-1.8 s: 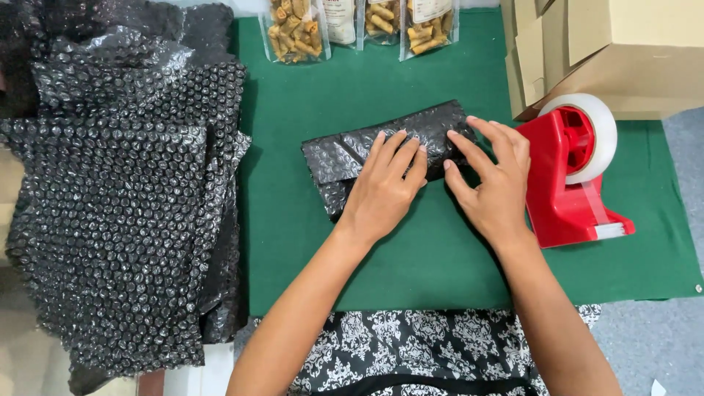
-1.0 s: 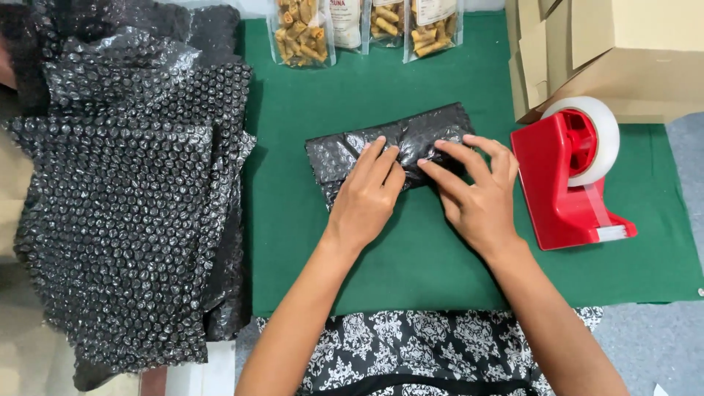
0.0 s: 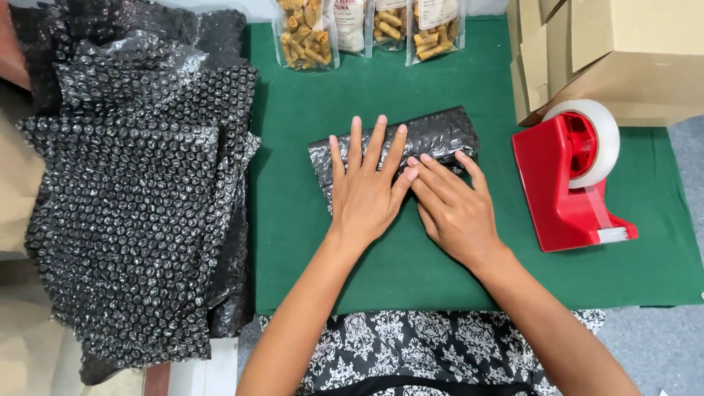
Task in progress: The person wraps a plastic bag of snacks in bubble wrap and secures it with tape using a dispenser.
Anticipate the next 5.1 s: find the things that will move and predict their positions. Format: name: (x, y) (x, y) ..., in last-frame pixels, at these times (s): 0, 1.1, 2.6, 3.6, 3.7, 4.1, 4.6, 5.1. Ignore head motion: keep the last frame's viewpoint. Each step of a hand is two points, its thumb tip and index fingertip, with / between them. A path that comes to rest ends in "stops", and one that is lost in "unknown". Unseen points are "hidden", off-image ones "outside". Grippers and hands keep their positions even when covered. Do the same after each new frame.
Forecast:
piece of clear tape: hidden hidden hidden (615, 246) (612, 247) (611, 248) (654, 273) (518, 126)
left hand: (415, 169)/(404, 127) (417, 176)/(417, 133) (418, 172)/(418, 132) (418, 173)/(415, 132) (418, 172)/(415, 132) (418, 172)/(415, 132) (419, 173)/(415, 133) (414, 175)/(428, 137)
right hand: (414, 188)/(404, 175) (471, 204)/(470, 203) (622, 224)/(619, 220) (621, 246)/(617, 254) (614, 246)/(614, 257) (605, 246)/(610, 254) (668, 275)/(666, 259) (519, 135)/(525, 97)

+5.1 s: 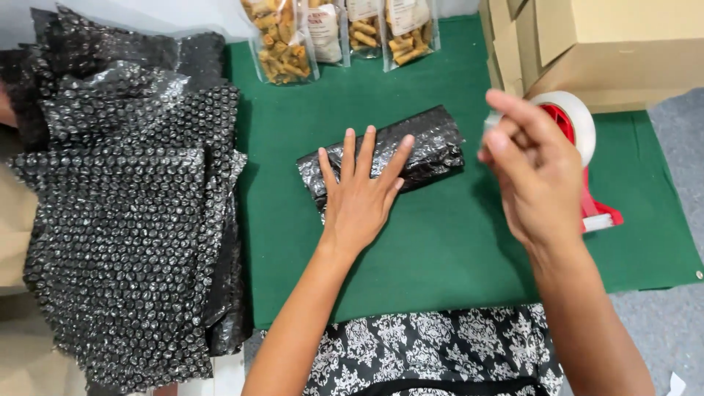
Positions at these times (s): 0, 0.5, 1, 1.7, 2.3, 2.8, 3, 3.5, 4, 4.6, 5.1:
piece of clear tape: (492, 124) (421, 145) (418, 150) (393, 153) (420, 148) (405, 156) (406, 155) (464, 123) (419, 161) (399, 167) (398, 166)
left hand: (400, 179)/(409, 141) (402, 179)/(402, 150) (388, 168)/(389, 165) (384, 168)/(390, 168) (387, 170)/(389, 170) (388, 170)/(390, 172) (389, 172)/(390, 171) (387, 170)/(387, 174) stops
right hand: (492, 134)/(496, 95) (421, 146)/(418, 118) (415, 163)/(414, 124) (405, 169)/(393, 150) (420, 150)/(440, 113) (407, 166)/(409, 129) (410, 166)/(412, 125) (472, 118)/(477, 112) (420, 160)/(422, 155) (404, 164)/(404, 159) (402, 165)/(404, 159)

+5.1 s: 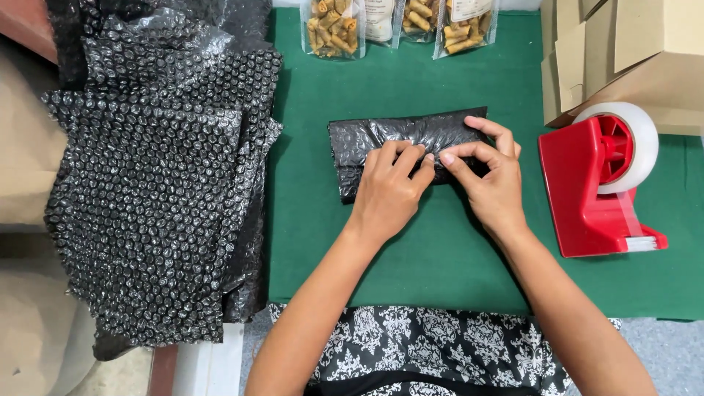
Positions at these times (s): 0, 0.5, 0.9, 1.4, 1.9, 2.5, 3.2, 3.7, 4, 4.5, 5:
left hand: (425, 162)/(427, 165) (424, 161)/(428, 164) (426, 162)/(429, 165) (423, 162)/(429, 163) (421, 161)/(437, 155) (422, 165)/(433, 167) (397, 172)/(400, 164) (397, 169)/(401, 166) (399, 168)/(402, 167) (403, 171)/(405, 170) (405, 172)/(406, 167)
right hand: (443, 157)/(446, 152) (437, 157)/(446, 146) (440, 154)/(468, 116) (434, 146)/(469, 110) (439, 173)/(475, 104) (491, 142)/(510, 99) (449, 164)/(453, 135) (446, 162)/(434, 156) (429, 173)/(417, 172) (421, 171)/(412, 168) (470, 198)/(468, 195)

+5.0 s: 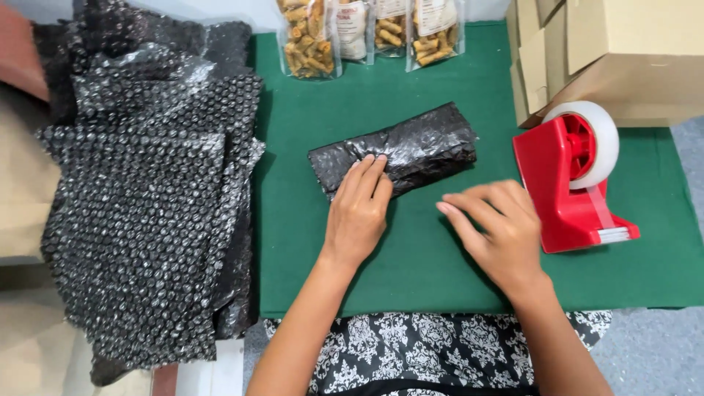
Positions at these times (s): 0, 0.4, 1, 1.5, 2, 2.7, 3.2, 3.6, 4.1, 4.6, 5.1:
black bubble-wrapped package: (394, 155) (397, 153) (403, 142) (407, 119) (409, 117) (408, 118) stops
piece of clear tape: hidden hidden hidden hidden (617, 246) (613, 249) (668, 237) (435, 146) (397, 128) (401, 128) (406, 121)
left hand: (383, 180)/(385, 176) (376, 181)/(387, 176) (382, 167)/(389, 166) (381, 138)/(391, 136) (384, 138)/(396, 130) (386, 138)/(394, 135) (386, 139)/(396, 132) (386, 140)/(392, 135) (388, 129)/(393, 110) (389, 135)/(402, 135) (385, 133)/(403, 128)
right hand: (446, 202)/(443, 199) (613, 226)/(626, 234) (602, 219)/(596, 214) (612, 220)/(608, 222) (623, 248)/(621, 246) (608, 250)/(610, 249) (679, 259)/(684, 248) (452, 163)/(434, 144) (412, 141)/(397, 129) (411, 142)/(399, 127) (413, 138)/(415, 111)

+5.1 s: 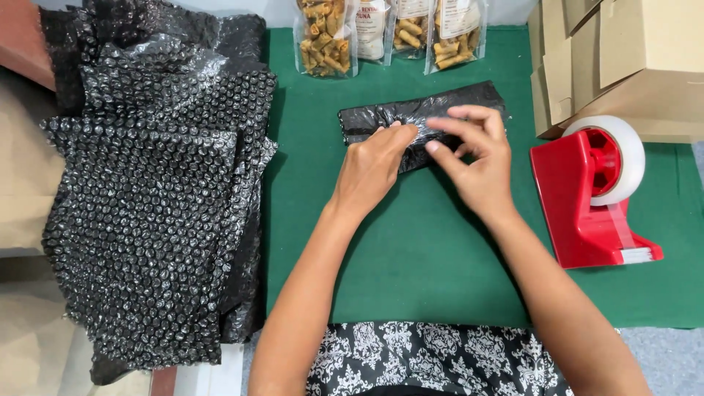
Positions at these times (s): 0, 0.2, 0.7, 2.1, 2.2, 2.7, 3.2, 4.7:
piece of clear tape: (425, 128) (419, 135) (437, 117) (420, 143) stops
left hand: (401, 138)/(420, 134) (401, 138)/(422, 135) (412, 154)/(429, 110) (405, 143)/(412, 147) (404, 144)/(410, 148) (408, 146)/(399, 144) (407, 147)/(401, 149) (404, 145)/(411, 139)
right hand: (431, 145)/(435, 117) (421, 142)/(423, 127) (442, 120)/(445, 115) (426, 141)/(438, 114) (422, 142)/(437, 123) (418, 139)/(434, 137) (413, 140)/(426, 134) (419, 145)/(431, 102)

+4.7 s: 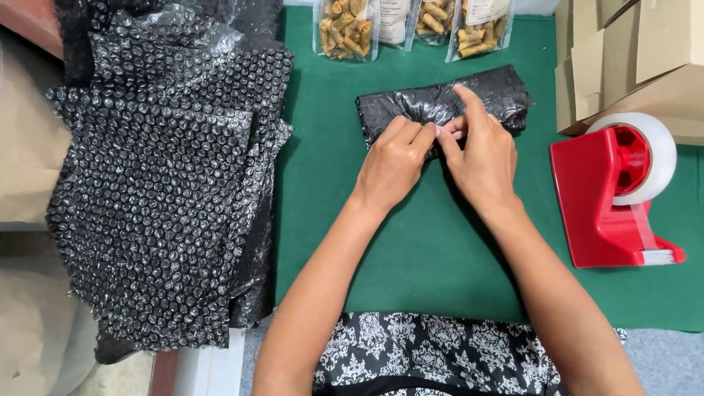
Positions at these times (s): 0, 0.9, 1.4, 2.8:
left hand: (427, 134)/(433, 128) (423, 134)/(432, 135) (425, 134)/(431, 134) (424, 129)/(441, 109)
right hand: (441, 135)/(458, 89) (457, 116)/(454, 110) (441, 119)/(442, 111) (476, 98)/(479, 70)

